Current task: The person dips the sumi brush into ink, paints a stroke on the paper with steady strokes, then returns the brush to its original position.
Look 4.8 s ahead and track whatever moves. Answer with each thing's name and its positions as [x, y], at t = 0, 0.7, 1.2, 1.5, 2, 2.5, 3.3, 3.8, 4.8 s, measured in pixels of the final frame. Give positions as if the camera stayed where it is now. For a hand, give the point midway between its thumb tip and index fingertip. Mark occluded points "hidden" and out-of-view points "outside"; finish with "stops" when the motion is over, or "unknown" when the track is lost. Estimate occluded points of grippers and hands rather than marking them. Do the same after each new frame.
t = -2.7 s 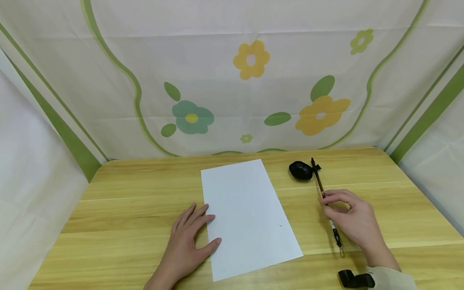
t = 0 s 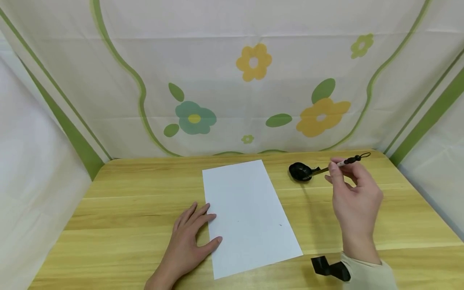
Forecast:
brown-handled sumi brush: [327, 169] [323, 168] [327, 167] [326, 168] [331, 168] [337, 167] [337, 169] [338, 169] [330, 169]
right hand: [333, 166] [328, 164] [328, 163] [326, 166] [336, 164] [344, 164] [343, 163] [344, 164] [334, 165]

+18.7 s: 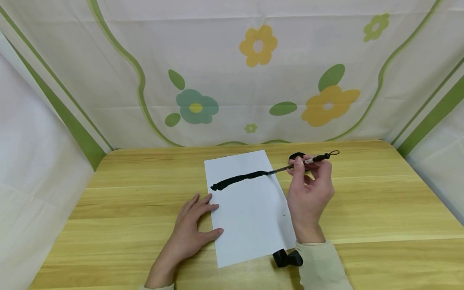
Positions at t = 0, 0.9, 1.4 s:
brown-handled sumi brush: [292, 166] [309, 165] [323, 162]
right hand: [304, 160] [322, 158] [336, 156]

